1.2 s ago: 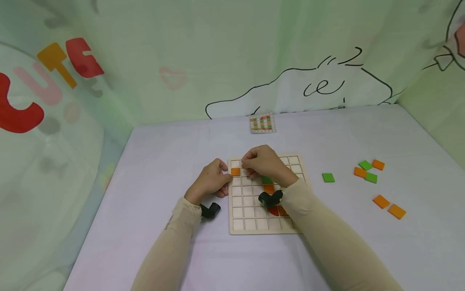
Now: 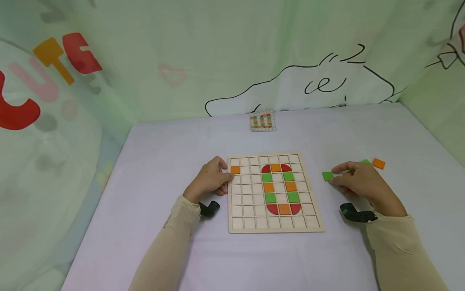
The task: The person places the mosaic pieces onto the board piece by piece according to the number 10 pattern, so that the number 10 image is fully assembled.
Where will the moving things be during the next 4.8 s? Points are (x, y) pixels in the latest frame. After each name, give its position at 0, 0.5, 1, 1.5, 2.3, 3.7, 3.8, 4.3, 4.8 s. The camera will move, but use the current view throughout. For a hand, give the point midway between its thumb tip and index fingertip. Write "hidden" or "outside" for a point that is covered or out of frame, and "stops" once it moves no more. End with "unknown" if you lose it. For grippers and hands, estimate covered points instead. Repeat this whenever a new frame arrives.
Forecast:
green square tile: (328, 175) (323, 177) (315, 174) (304, 169) (270, 164) (246, 169) stops
right hand: (341, 176) (336, 177) (329, 173) (317, 166) (284, 160) (258, 163) (258, 164) (259, 163) (288, 163)

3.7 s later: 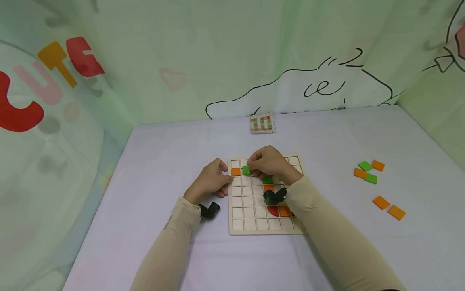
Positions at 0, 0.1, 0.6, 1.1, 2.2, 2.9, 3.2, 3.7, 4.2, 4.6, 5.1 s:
orange square tile: (396, 213) (396, 213) (396, 213) (396, 213) (395, 212) (381, 202) (364, 197) (336, 187) (315, 183) (296, 180) (275, 178)
right hand: (258, 165) (258, 165) (259, 165) (288, 165) (407, 208) (389, 200) (372, 193) (345, 183) (326, 178) (307, 177) (287, 174)

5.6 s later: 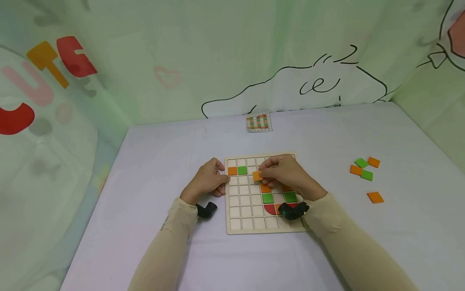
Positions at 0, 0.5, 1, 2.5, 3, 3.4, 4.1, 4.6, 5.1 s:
orange square tile: (258, 176) (249, 176) (245, 178) stops
green square tile: (367, 175) (367, 175) (367, 175) hidden (367, 174) (365, 176) (343, 173) (322, 176) (300, 178)
right hand: (269, 172) (260, 172) (256, 174) unknown

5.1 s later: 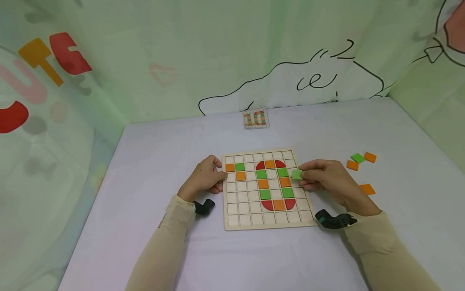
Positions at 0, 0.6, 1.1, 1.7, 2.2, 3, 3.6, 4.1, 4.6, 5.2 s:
green square tile: (297, 175) (273, 177) (259, 179) (247, 181) (244, 184) stops
orange square tile: (370, 157) (370, 157) (370, 157) (370, 157) (370, 157) (370, 157) (369, 157) (368, 156) (362, 159) (354, 163)
right hand: (310, 171) (286, 174) (272, 176) (259, 178) (256, 180) (261, 179) (351, 154) (377, 158) unknown

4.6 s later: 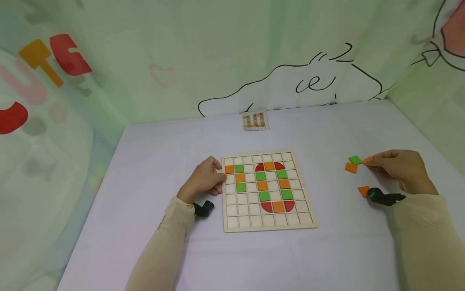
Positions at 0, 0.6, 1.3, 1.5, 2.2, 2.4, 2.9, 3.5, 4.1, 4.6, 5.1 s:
orange square tile: (361, 161) (353, 164) (313, 171) (303, 175) (273, 184) (265, 186) (251, 190) (244, 194) (242, 197) stops

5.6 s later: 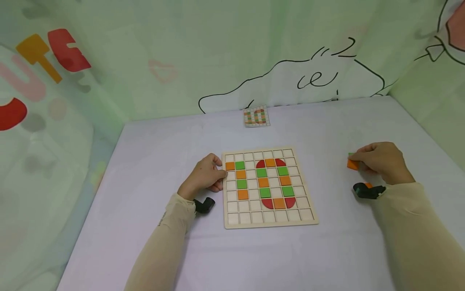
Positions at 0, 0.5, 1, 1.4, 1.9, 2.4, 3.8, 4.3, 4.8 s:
green square tile: (352, 156) (351, 157) (332, 162) (316, 169) (297, 177) (282, 184) (247, 205) stops
right hand: (362, 159) (362, 154) (344, 158) (328, 165) (309, 173) (294, 179) (259, 201) stops

